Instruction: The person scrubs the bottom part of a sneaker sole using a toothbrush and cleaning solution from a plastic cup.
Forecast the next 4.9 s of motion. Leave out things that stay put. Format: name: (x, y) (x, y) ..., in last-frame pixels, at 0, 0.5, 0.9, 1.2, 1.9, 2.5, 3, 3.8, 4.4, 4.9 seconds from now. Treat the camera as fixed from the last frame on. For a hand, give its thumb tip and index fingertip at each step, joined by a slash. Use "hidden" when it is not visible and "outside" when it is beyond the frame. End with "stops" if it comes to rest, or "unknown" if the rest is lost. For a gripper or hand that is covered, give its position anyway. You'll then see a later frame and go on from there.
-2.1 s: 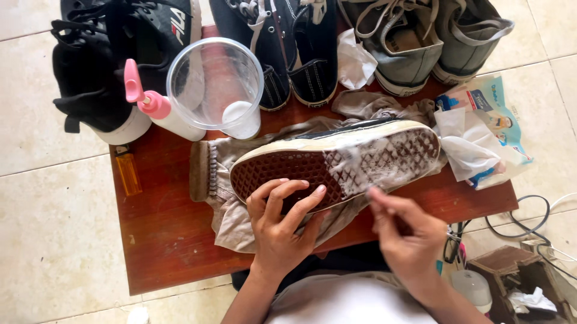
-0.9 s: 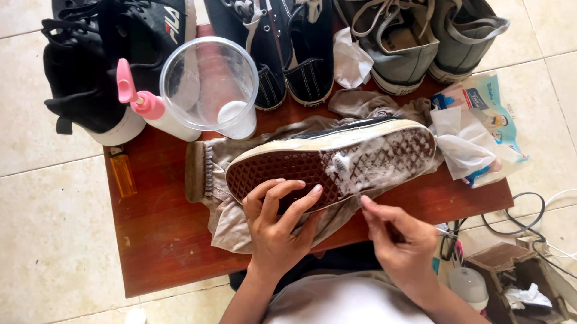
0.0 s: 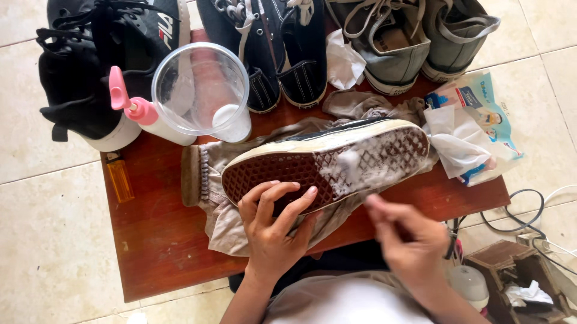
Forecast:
clear plastic toothbrush: (370, 196) (383, 188) (373, 191) (365, 194) (358, 194) (357, 195) (375, 191) (372, 203) (361, 207) (393, 193)
right hand: (378, 211)/(380, 198) (377, 209)/(379, 195) (374, 208)/(375, 196) (367, 211)/(368, 201) (363, 209)/(363, 196) (364, 211)/(364, 198) (372, 211)/(375, 197) (378, 216)/(379, 205) (374, 218)/(375, 206) (390, 210)/(393, 198)

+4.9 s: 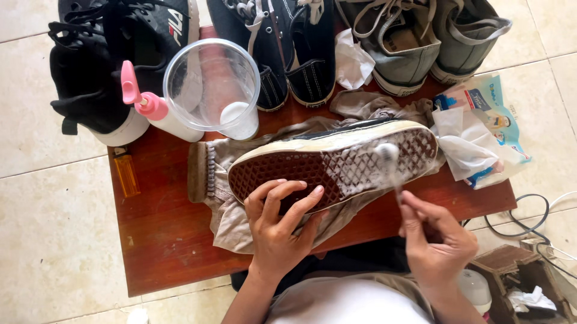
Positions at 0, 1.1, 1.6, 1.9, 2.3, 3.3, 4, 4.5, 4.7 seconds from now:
clear plastic toothbrush: (399, 194) (379, 209) (380, 207) (340, 197) (288, 199) (209, 102) hidden hidden hidden
left hand: (322, 206)/(321, 192) (321, 205)/(321, 191) (331, 222)/(325, 205) (338, 241)/(334, 213) (287, 216)/(290, 220) (229, 115)/(187, 113) (226, 102)/(219, 108) (225, 82)/(224, 83) (226, 83)/(205, 88)
right hand: (395, 210)/(399, 199) (390, 221)/(392, 208) (382, 222)/(386, 209) (343, 231)/(355, 214) (314, 247)/(331, 219) (313, 228)/(315, 219) (283, 220)/(271, 216) (287, 215)/(276, 213) (298, 219)/(286, 215)

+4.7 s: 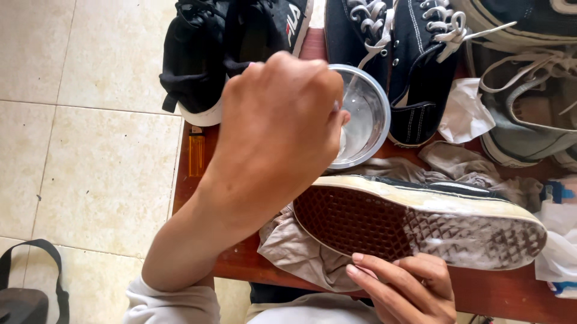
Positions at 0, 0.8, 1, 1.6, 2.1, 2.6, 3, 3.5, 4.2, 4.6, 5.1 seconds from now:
clear plastic toothbrush: hidden (279, 185) (290, 188) (303, 204) (375, 243) (368, 235) (370, 245) (373, 246) (353, 239) (367, 255) (361, 250)
left hand: (341, 109)/(319, 110) (248, 206)/(241, 230) (252, 211)/(241, 219) (292, 248)/(294, 219) (351, 260)/(369, 247) (339, 251)/(361, 243) (335, 251)/(357, 242) (331, 249)/(357, 241) (325, 246)/(351, 246) (326, 249)/(357, 251) (334, 248)/(355, 247)
right hand: (366, 270)/(353, 260) (412, 272)/(409, 275) (407, 270)/(411, 273) (411, 270)/(413, 272) (416, 265)/(420, 270) (421, 270)/(411, 264) (418, 269)/(411, 266) (419, 269)/(412, 266) (429, 268)/(423, 267) (424, 258)/(471, 267) (423, 258)/(438, 274)

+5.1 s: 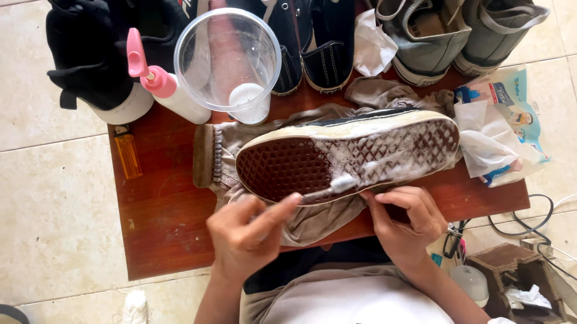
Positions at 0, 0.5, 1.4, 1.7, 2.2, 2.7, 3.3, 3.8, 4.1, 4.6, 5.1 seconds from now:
clear plastic toothbrush: (302, 197) (286, 187) (285, 178) (285, 176) (286, 174) (303, 187) (298, 183) (299, 176) (309, 182) (296, 174) (286, 170)
left hand: (279, 204)/(293, 194) (278, 197)/(283, 191) (275, 189)/(281, 184) (279, 190)/(280, 181) (278, 187)/(281, 177) (282, 190)/(286, 180) (283, 193)/(280, 179) (285, 187)/(283, 174) (291, 189)/(292, 177) (284, 186)/(285, 175) (284, 186)/(281, 174)
right hand: (366, 191)/(380, 200) (362, 190)/(377, 198) (363, 190)/(375, 198) (362, 190)/(375, 198) (362, 190)/(375, 198) (364, 190)/(378, 191) stops

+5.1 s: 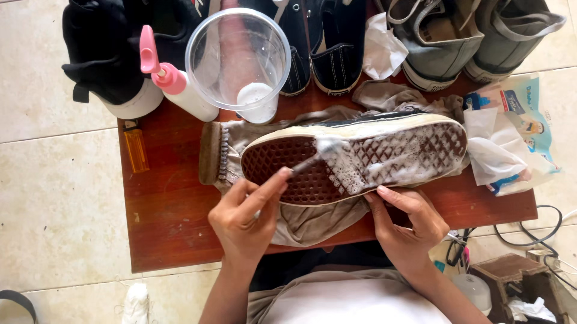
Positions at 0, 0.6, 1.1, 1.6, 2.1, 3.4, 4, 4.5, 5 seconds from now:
clear plastic toothbrush: (292, 171) (295, 173) (312, 181) (305, 181) (302, 195) (314, 200) (317, 201) (314, 193) (322, 176)
left hand: (289, 187)/(287, 175) (291, 188)/(290, 175) (296, 189)/(296, 178) (290, 189)/(290, 177) (286, 202)/(296, 197) (294, 202)/(310, 196) (296, 201)/(314, 195) (297, 199)/(311, 191) (301, 183)/(314, 175)
right hand: (370, 193)/(382, 193) (371, 193)/(382, 192) (370, 193)/(381, 193) (369, 194)/(381, 193) (370, 193)/(382, 192) (370, 198)/(412, 200) stops

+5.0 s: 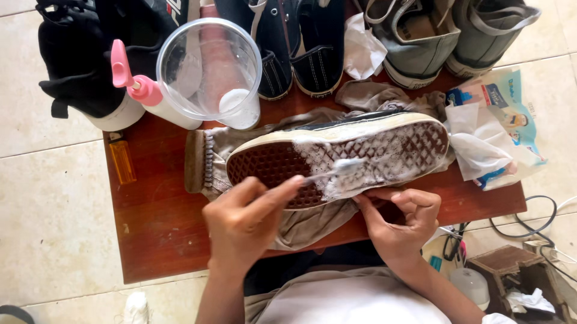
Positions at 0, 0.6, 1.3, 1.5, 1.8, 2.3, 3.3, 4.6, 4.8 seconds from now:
clear plastic toothbrush: (306, 179) (298, 160) (247, 171) (292, 172) (261, 180) (279, 189) (276, 190) (273, 185) (256, 179)
left hand: (286, 187)/(296, 179) (277, 171)/(284, 161) (247, 183)/(243, 170) (280, 187)/(278, 174) (262, 193)/(255, 181) (268, 200)/(265, 190) (263, 199)/(261, 188) (259, 196)/(255, 184) (256, 195)/(249, 184)
right hand: (358, 199)/(401, 200) (358, 199)/(398, 200) (359, 199)/(396, 199) (357, 198)/(391, 195) stops

